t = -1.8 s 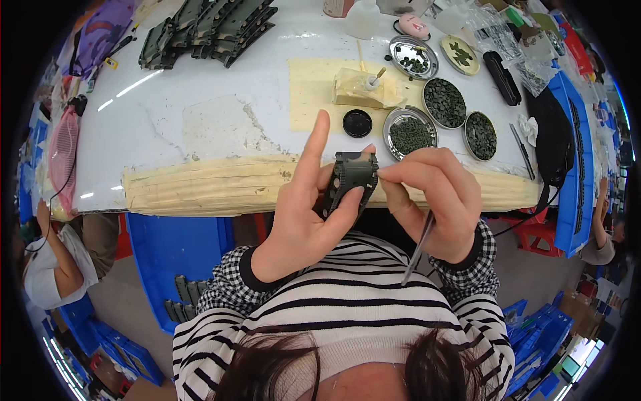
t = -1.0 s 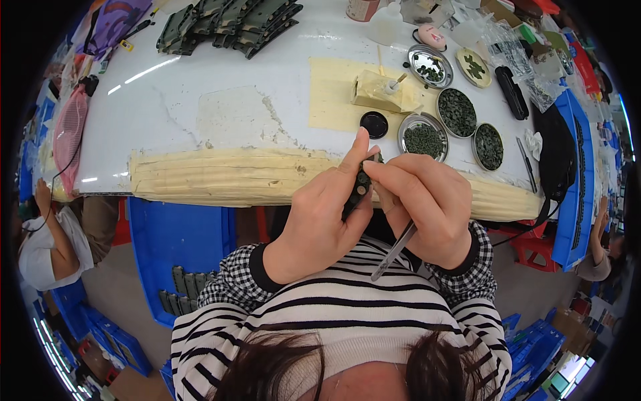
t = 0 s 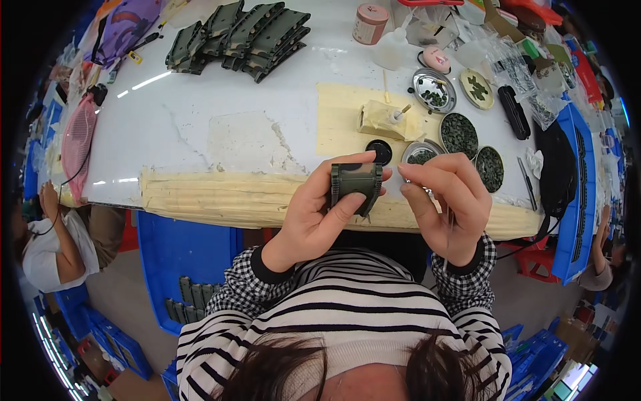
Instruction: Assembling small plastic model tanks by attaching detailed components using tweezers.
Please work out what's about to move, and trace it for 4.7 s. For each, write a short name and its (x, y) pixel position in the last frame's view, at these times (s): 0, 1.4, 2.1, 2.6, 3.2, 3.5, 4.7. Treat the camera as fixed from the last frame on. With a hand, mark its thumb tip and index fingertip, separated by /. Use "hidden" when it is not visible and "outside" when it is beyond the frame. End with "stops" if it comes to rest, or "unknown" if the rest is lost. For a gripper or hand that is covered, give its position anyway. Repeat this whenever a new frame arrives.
camouflage model tank hull: (356, 185) (353, 196) (346, 174) (348, 185) (346, 184) (357, 172) (204, 141)
metal tweezers: (441, 203) (463, 174) (431, 149) (455, 184) (458, 178) (439, 153) (502, 216)
glue needle with taped handle: (404, 111) (404, 137) (406, 109) (403, 143) (403, 140) (411, 107) (395, 112)
left hand: (362, 196)/(368, 151) (337, 159)/(378, 157) (338, 165)/(342, 126) (363, 200)/(342, 129) (362, 198)/(341, 128) (343, 192)/(355, 157) (174, 77)/(170, 79)
right hand: (406, 183)/(407, 163) (408, 141)/(399, 133) (413, 118)/(415, 107) (403, 146)/(400, 142) (406, 140)/(404, 134) (416, 115)/(419, 105) (493, 171)/(476, 176)

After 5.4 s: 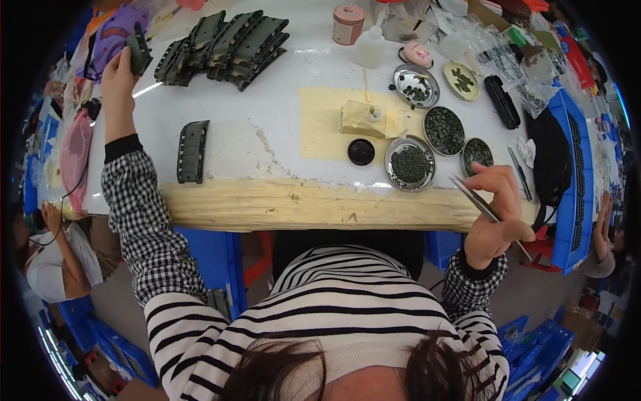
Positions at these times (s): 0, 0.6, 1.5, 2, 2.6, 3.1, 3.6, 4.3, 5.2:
camouflage model tank hull: (137, 50) (325, 168) (357, 206) (346, 195) (344, 194) (344, 193) (291, 183) stops
metal tweezers: (488, 213) (447, 162) (423, 202) (399, 252) (405, 244) (403, 239) (414, 169) (412, 203) (401, 215)
left hand: (128, 49)/(133, 51) (317, 165)/(309, 127) (340, 174)/(352, 203) (332, 172)/(344, 195) (336, 174)/(343, 198) (335, 178)/(347, 195) (301, 189)/(298, 146) (293, 167)/(293, 146) (296, 167)/(295, 150)
right hand: (532, 227)/(468, 182) (419, 156)/(421, 149) (381, 208)/(374, 188) (359, 248)/(354, 210) (370, 237)/(357, 208) (369, 230)/(359, 206) (378, 158)/(377, 152) (373, 198)/(362, 186) (354, 213)/(351, 192)

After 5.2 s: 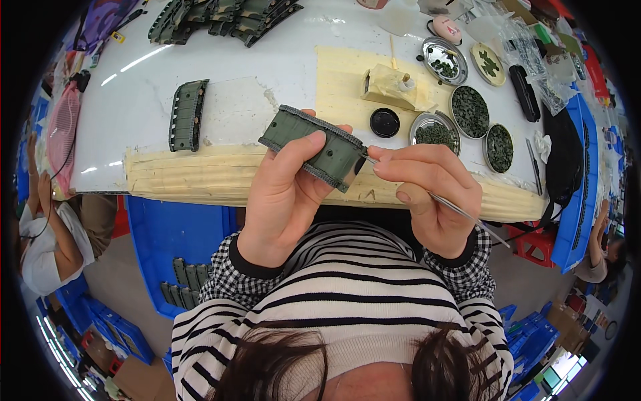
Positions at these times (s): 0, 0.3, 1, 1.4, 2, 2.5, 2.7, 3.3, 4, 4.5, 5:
camouflage model tank hull: (314, 147) (314, 147) (324, 149) (326, 150) (329, 150) (330, 150) (329, 151) (330, 151) (330, 141) (342, 150) (366, 156)
metal tweezers: (438, 199) (431, 205) (435, 223) (438, 223) (440, 224) (443, 223) (442, 222) (442, 225) (478, 150) (472, 142) (478, 168)
left hand: (313, 134)/(311, 114) (311, 135)/(317, 115) (315, 137)/(326, 115) (315, 137)/(329, 114) (318, 137)/(332, 114) (321, 139)/(335, 115) (321, 139)/(335, 115) (319, 140)/(333, 115) (334, 134)/(337, 107) (342, 138)/(338, 102) (362, 138)/(375, 153)
right hand: (383, 192)/(382, 168) (379, 197)/(378, 171) (395, 216)/(386, 186) (396, 217)/(388, 187) (397, 217)/(389, 188) (399, 220)/(391, 191) (398, 218)/(393, 191) (402, 217)/(394, 194) (451, 135)/(447, 131) (440, 127)/(440, 122) (441, 154)/(431, 144)

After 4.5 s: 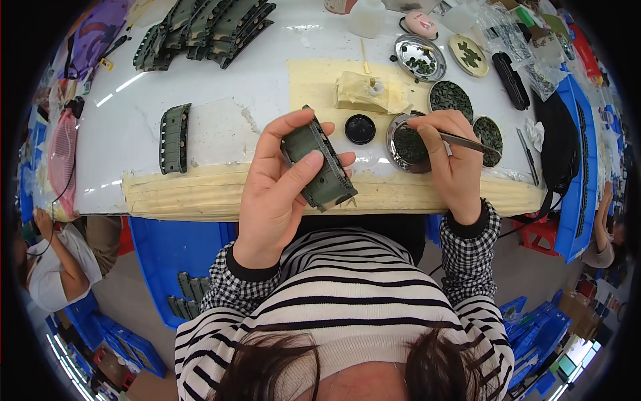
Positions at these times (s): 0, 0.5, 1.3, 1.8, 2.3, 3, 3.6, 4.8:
camouflage model tank hull: (316, 162) (339, 166) (345, 177) (347, 180) (346, 181) (331, 167) (280, 153) (298, 145)
metal tweezers: (453, 139) (454, 167) (424, 208) (411, 230) (409, 229) (446, 171) (421, 142) (407, 200)
left hand: (313, 151)/(309, 115) (333, 149)/(348, 161) (328, 147)/(347, 165) (331, 147)/(353, 164) (331, 147)/(353, 164) (322, 152)/(328, 111) (275, 147)/(270, 117) (290, 136)/(298, 112)
right hand: (418, 127)/(418, 122) (412, 157)/(402, 148) (370, 214)/(367, 172) (363, 228)/(360, 180) (363, 231)/(355, 182) (400, 156)/(390, 144) (382, 132)/(379, 127) (358, 198)/(348, 178)

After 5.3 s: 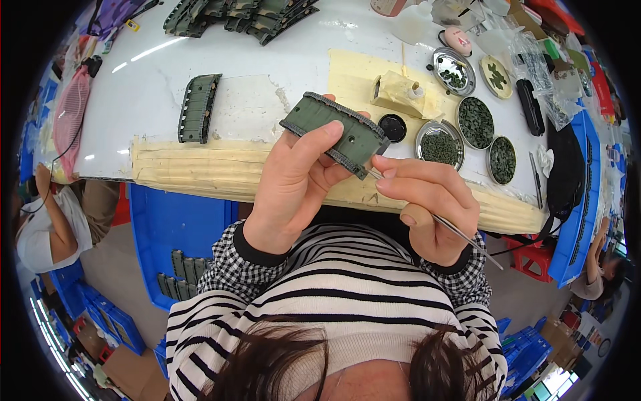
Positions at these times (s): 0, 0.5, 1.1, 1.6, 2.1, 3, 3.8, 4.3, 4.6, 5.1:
camouflage model tank hull: (335, 133) (336, 134) (325, 109) (333, 100) (362, 128) (350, 184) (351, 154) (354, 158) (350, 154) (359, 150)
metal tweezers: (436, 216) (438, 217) (485, 205) (475, 214) (459, 199) (477, 141) (488, 134) (502, 142) (518, 163) (451, 205)
left hand: (329, 123)/(336, 100) (332, 124)/(339, 102) (261, 89)/(343, 91) (273, 81)/(341, 93) (296, 110)/(353, 104) (318, 189)/(340, 144) (346, 168)/(342, 125) (356, 175)/(351, 129) (355, 170)/(337, 111) (380, 168)/(382, 167)
right hand: (385, 209)/(384, 181) (387, 209)/(387, 181) (497, 235)/(467, 166) (464, 214)/(444, 166) (381, 219)/(453, 177) (474, 125)/(477, 119) (482, 122)/(492, 121) (493, 123)/(491, 110) (491, 134)/(493, 124) (393, 175)/(397, 163)

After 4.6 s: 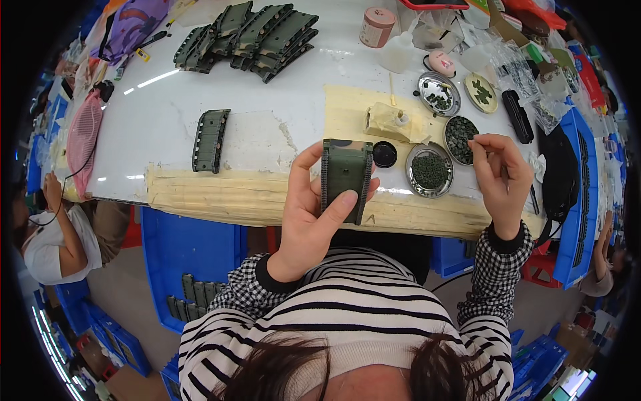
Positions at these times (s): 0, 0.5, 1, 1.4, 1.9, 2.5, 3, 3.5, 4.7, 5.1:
camouflage model tank hull: (346, 180) (353, 176) (354, 179) (357, 179) (364, 188) (364, 192) (364, 195) (364, 193) (353, 186) (362, 192)
metal tweezers: (504, 172) (438, 218) (430, 235) (408, 254) (421, 218) (418, 229) (462, 218) (500, 178) (426, 241) (424, 241)
left hand: (350, 194)/(332, 143) (372, 191)/(374, 190) (363, 180)/(369, 196) (368, 190)/(370, 193) (362, 199)/(320, 130) (363, 204)/(324, 134) (367, 207)/(330, 137) (368, 203)/(348, 141) (359, 189)/(369, 195) (368, 196)/(373, 166)
right hand: (476, 149)/(477, 140) (385, 197)/(387, 185) (381, 200)/(385, 180) (400, 212)/(390, 194) (407, 169)/(406, 159) (407, 179)/(403, 164) (439, 176)/(447, 156) (488, 173)/(493, 169) (379, 203)/(383, 187) (399, 196)/(401, 180)

